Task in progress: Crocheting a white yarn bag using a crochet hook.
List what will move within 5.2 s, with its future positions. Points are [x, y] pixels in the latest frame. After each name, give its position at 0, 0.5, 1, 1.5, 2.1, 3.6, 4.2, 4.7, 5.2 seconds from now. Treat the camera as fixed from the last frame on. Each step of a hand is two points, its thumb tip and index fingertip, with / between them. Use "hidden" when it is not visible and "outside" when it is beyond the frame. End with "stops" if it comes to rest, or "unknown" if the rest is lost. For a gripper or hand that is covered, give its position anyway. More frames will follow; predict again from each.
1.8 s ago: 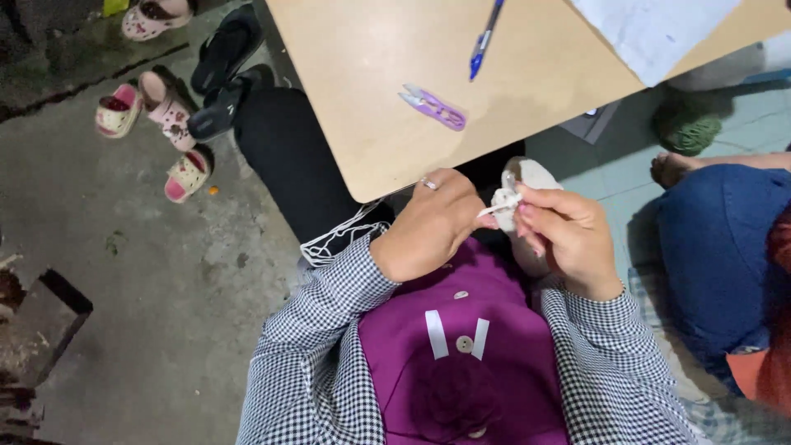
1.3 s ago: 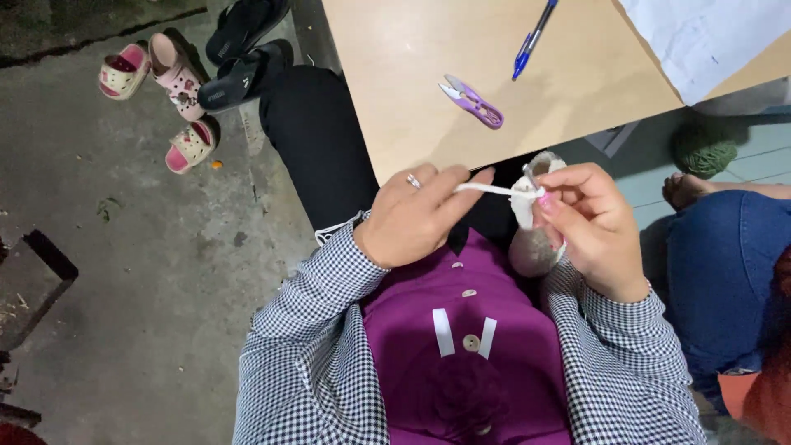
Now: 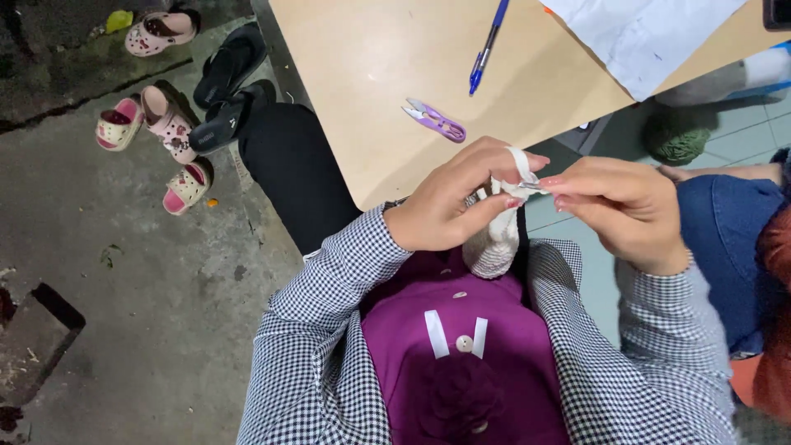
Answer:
white crocheted yarn bag: [497, 232] [507, 237] [528, 244] [535, 239] [540, 229] [542, 216] [536, 207] [534, 198] [526, 198]
pink-handled crochet hook: [546, 189] [597, 211] [609, 228] [604, 228] [610, 229] [559, 206] [554, 191] [550, 184] [544, 187]
left hand: [512, 204]/[521, 184] [521, 217]/[522, 199] [544, 215]/[559, 188] [546, 218]/[549, 190] [545, 213]/[548, 186] [553, 199]/[538, 181] [541, 187]/[536, 135] [538, 173]/[522, 143] [529, 169]/[525, 124]
right hand: [563, 210]/[551, 186] [607, 210]/[556, 193] [624, 228]/[580, 192] [604, 240]/[572, 200] [608, 242]/[571, 199] [567, 213]/[562, 194] [562, 192]/[559, 183] [556, 192]/[550, 174] [549, 196]/[545, 181]

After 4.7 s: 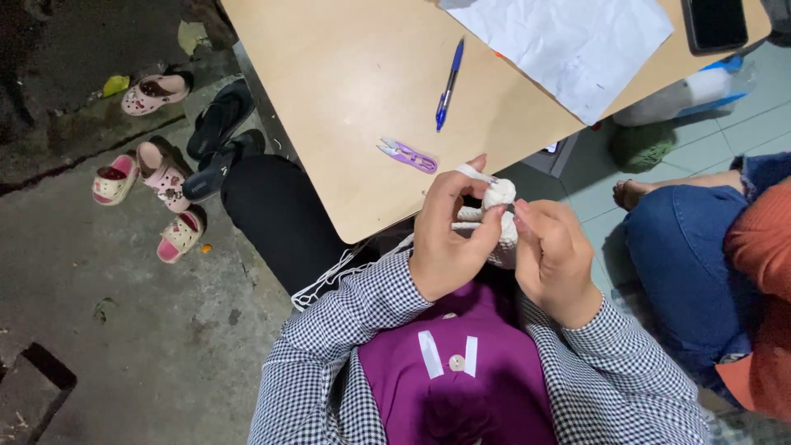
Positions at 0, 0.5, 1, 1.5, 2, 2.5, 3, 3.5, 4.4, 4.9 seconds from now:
white crocheted yarn bag: [502, 227] [495, 228] [492, 230] [482, 231] [474, 244] [469, 258] [480, 267] stops
pink-handled crochet hook: [517, 213] [512, 215] [507, 221] [502, 212] [512, 209] [538, 222] [530, 222] [530, 215] [552, 218] [560, 239]
left hand: [503, 204]/[486, 179] [496, 200]/[485, 162] [490, 218]/[479, 143] [476, 210]/[472, 152] [473, 204]/[478, 139] [481, 220]/[503, 157] [499, 233]/[531, 172] [504, 199]/[504, 136] [502, 228]/[518, 157] [498, 242]/[528, 189]
right hand: [524, 219]/[515, 204] [519, 223]/[512, 210] [512, 223]/[511, 216] [509, 218]/[504, 212] [523, 223]/[517, 214] [567, 239]/[551, 223] [550, 238]/[527, 198] [538, 214]/[533, 176] [581, 233]/[564, 214] [597, 244]/[568, 230]

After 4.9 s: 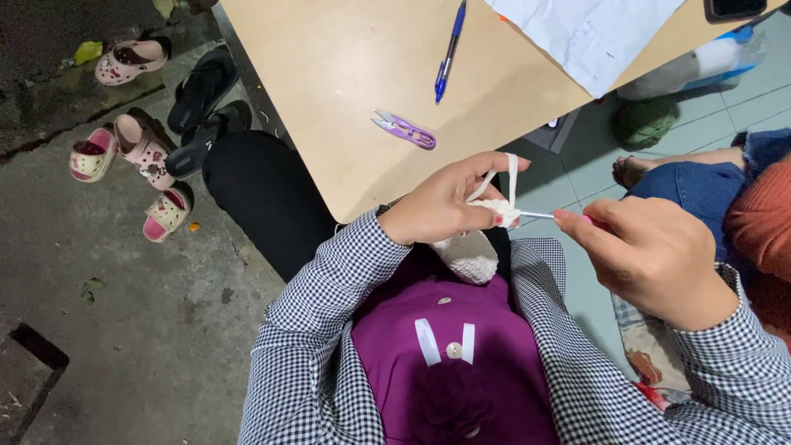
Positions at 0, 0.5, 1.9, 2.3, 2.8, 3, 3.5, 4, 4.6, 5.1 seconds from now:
white crocheted yarn bag: [472, 247] [475, 247] [481, 222] [476, 199] [478, 192] [477, 193] [474, 196] [478, 201] [475, 221] [475, 237]
pink-handled crochet hook: [556, 218] [552, 220] [542, 218] [540, 226] [508, 217] [498, 214] [493, 208] [500, 209] [532, 215] [530, 227]
left hand: [491, 222]/[522, 165] [497, 222]/[525, 165] [469, 213]/[478, 158] [467, 211]/[480, 171] [485, 203]/[480, 170] [481, 199]/[465, 155] [479, 204]/[461, 137] [473, 202]/[456, 138] [462, 201]/[468, 142] [477, 226]/[493, 161]
right hand: [594, 222]/[564, 208] [563, 228]/[551, 203] [545, 229]/[505, 201] [544, 237]/[500, 198] [520, 218]/[491, 196] [503, 219]/[494, 196] [496, 214]/[505, 200] [502, 215]/[495, 201] [547, 234]/[513, 204] [537, 238]/[521, 217]

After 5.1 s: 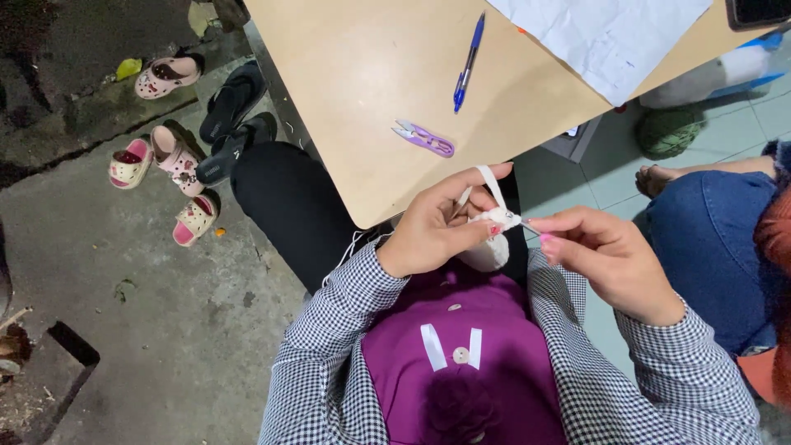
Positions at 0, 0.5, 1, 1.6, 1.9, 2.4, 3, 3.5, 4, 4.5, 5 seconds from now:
white crocheted yarn bag: [487, 245] [481, 247] [479, 251] [479, 251] [490, 246] [490, 241] [489, 235] [459, 239] [456, 232] [466, 231] [466, 231]
pink-handled crochet hook: [543, 236] [539, 230] [559, 234] [545, 242] [534, 222] [549, 200] [539, 218] [510, 211] [498, 202] [501, 172] [506, 170]
left hand: [489, 234]/[504, 170] [492, 233]/[503, 165] [494, 239]/[515, 176] [496, 241]/[522, 188] [503, 234]/[517, 186] [503, 232]/[510, 220] [472, 217]/[484, 217] [439, 209]/[432, 192] [456, 217]/[447, 180] [468, 201]/[458, 179] [435, 196]/[457, 192]
right hand: [550, 247]/[534, 226] [547, 245]/[533, 225] [559, 235]/[551, 226] [566, 257]/[545, 237] [546, 237]/[531, 214] [562, 207]/[554, 191] [501, 229]/[505, 221] [497, 234]/[494, 231] [510, 209]/[485, 187] [514, 178]/[493, 174] [520, 174]/[498, 168]

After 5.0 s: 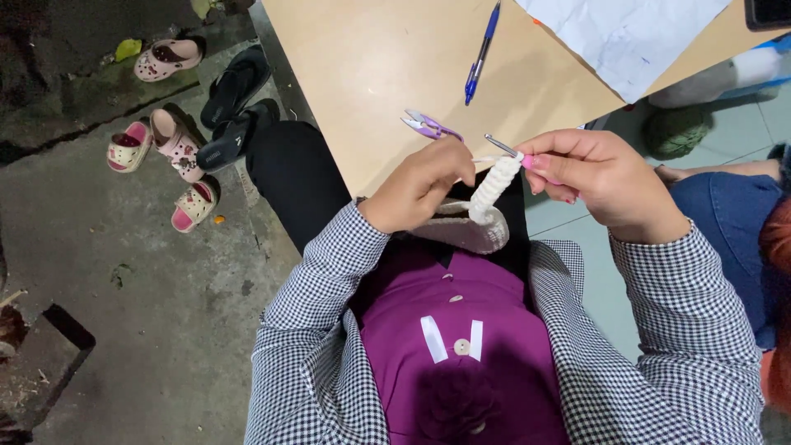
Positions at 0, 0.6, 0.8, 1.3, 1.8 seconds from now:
white crocheted yarn bag: [477, 220] [490, 220] [500, 207] [487, 223] [486, 226]
pink-handled crochet hook: [522, 158] [536, 179] [529, 179] [537, 186] [544, 189]
left hand: [446, 183]/[470, 180] [509, 182]/[513, 136] [517, 172]/[518, 121] [507, 186]/[510, 133] [500, 198]/[513, 151]
right hand: [536, 164]/[513, 157] [542, 193]/[520, 157] [536, 189]/[531, 148] [545, 194]/[540, 182] [564, 218]/[552, 190]

